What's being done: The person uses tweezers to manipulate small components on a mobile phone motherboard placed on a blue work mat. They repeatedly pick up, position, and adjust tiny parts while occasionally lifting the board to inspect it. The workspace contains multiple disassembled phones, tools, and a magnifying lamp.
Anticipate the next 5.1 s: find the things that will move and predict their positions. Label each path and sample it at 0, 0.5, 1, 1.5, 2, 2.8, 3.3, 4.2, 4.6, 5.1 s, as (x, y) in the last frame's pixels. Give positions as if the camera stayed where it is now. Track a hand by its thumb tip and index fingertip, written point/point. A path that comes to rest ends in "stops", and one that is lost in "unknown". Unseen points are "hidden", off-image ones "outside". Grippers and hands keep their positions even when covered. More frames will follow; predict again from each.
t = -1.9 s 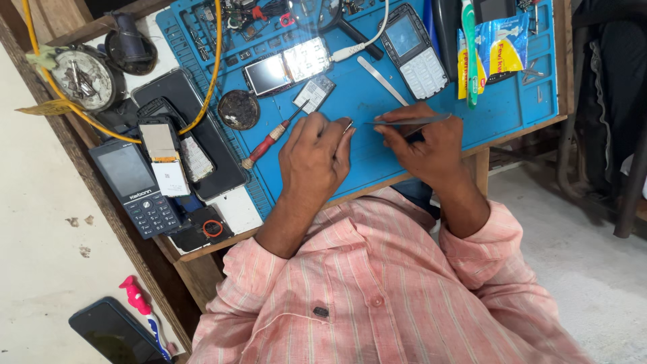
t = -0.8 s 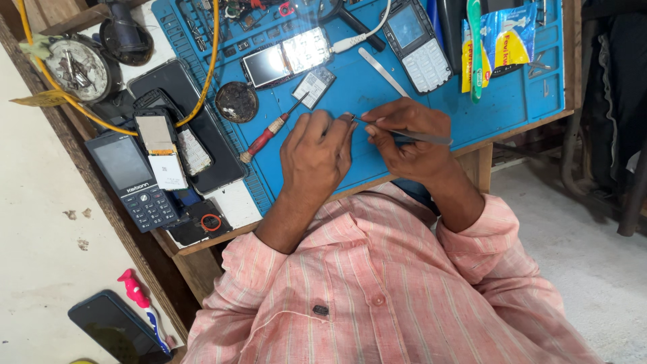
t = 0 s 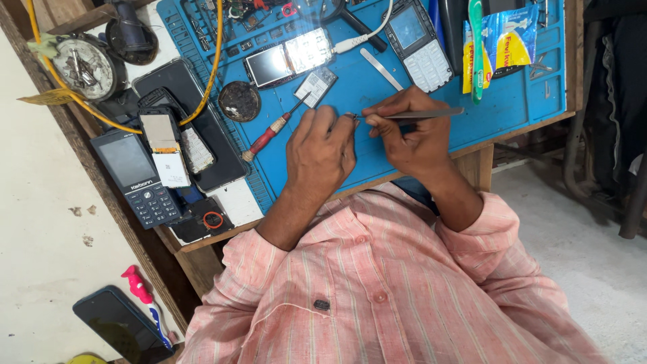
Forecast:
long steel tweezers: (412, 114) (392, 144) (395, 147) (394, 154) (387, 159) (416, 147) (422, 125) (426, 111) (416, 122) (415, 123)
right hand: (370, 113)/(383, 113) (362, 126)/(373, 127) (364, 127)/(377, 129) (363, 128)/(376, 131) (360, 130)/(374, 133) (377, 123)/(390, 125) (384, 120)/(401, 108) (379, 118)/(397, 106) (370, 122)/(387, 114) (368, 122)/(386, 116)

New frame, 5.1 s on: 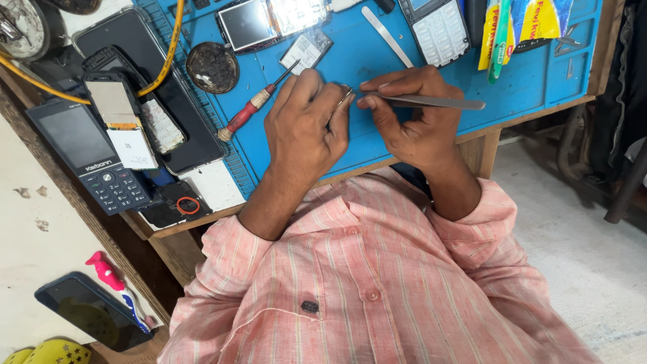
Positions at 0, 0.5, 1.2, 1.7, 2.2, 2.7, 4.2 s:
long steel tweezers: (421, 100) (414, 107) (395, 117) (441, 81) (444, 79) (439, 86) (440, 81)
small phone motherboard: (341, 104) (345, 99) (344, 97) (331, 106) (324, 106) (332, 110) (358, 96)
left hand: (347, 98)/(343, 96) (346, 96)/(343, 97) (344, 94)/(339, 96) (353, 99)/(345, 94) (353, 108)/(344, 94) (356, 118)/(348, 102) (358, 96)/(366, 81)
right hand: (365, 97)/(388, 90) (367, 95)/(379, 91) (365, 104)/(372, 103) (387, 80)/(414, 67) (388, 84)/(413, 70) (388, 89)/(408, 78) (391, 91)/(416, 72)

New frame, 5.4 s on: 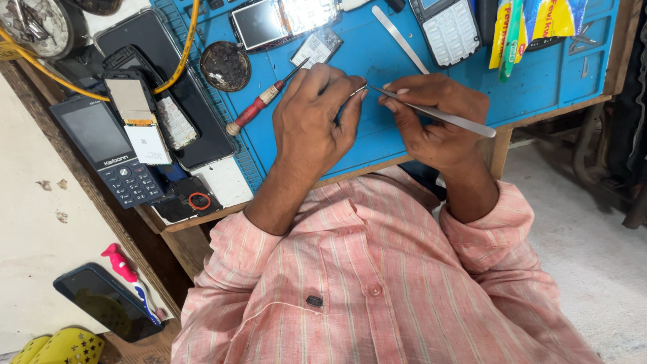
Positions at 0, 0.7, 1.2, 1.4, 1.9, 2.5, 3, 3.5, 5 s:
long steel tweezers: (433, 112) (435, 108) (432, 108) (430, 110) (427, 106) (419, 103) (436, 67) (433, 62) (420, 97)
right hand: (385, 96)/(403, 92) (384, 95)/(399, 91) (382, 94)/(398, 90) (381, 96)/(398, 92) (381, 91)/(392, 88) (379, 90)/(391, 88) (381, 75)/(403, 64) (401, 69)/(404, 61) (390, 92)/(394, 82)

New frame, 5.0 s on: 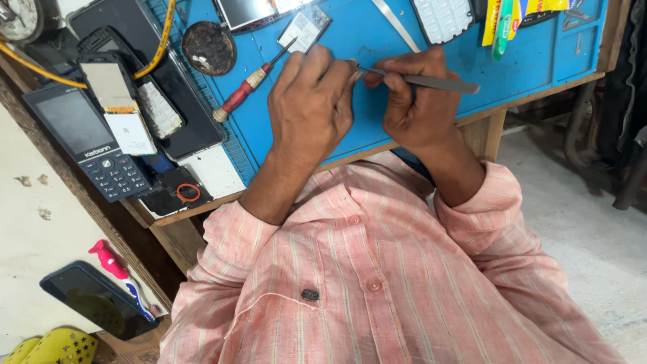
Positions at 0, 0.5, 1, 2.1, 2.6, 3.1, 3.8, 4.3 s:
long steel tweezers: (419, 80) (415, 80) (438, 66) (420, 80) (448, 64) (431, 75) stops
right hand: (387, 75)/(390, 65) (381, 68)/(384, 65) (404, 63)/(406, 56) (381, 68)/(386, 65) (404, 60)/(407, 57) (391, 68)/(399, 63) stops

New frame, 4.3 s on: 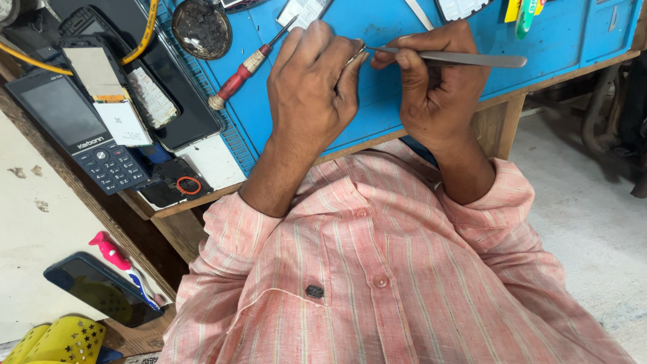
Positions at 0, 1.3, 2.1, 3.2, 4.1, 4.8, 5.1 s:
long steel tweezers: (447, 57) (429, 74) (435, 63) (446, 38) (434, 19) (461, 28) (454, 42)
right hand: (401, 51)/(409, 43) (388, 52)/(401, 52) (390, 43)/(401, 49) (390, 36)/(399, 51) (401, 22)/(407, 35) (407, 45)/(425, 32) (403, 51)/(414, 35)

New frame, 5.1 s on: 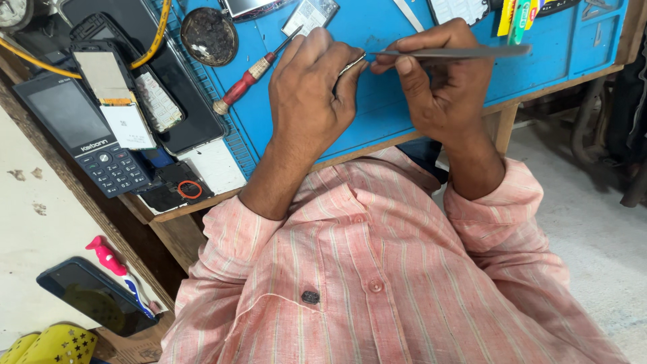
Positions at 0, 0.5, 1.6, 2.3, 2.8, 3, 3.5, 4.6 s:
long steel tweezers: (449, 53) (442, 69) (443, 62) (435, 71) (434, 64) (421, 76) (426, 65) (456, 49)
left hand: (362, 63)/(357, 54) (360, 65)/(356, 54) (359, 65)/(357, 53) (359, 65)/(358, 53) (349, 70)/(358, 58) (351, 66)/(354, 58) (348, 69)/(352, 63) (360, 62)/(356, 51)
right hand: (401, 60)/(411, 45) (391, 57)/(405, 55) (399, 62)/(403, 50) (389, 66)/(401, 55) (390, 53)/(398, 56) (382, 60)/(395, 59) (386, 51)/(392, 60) (413, 55)/(412, 49)

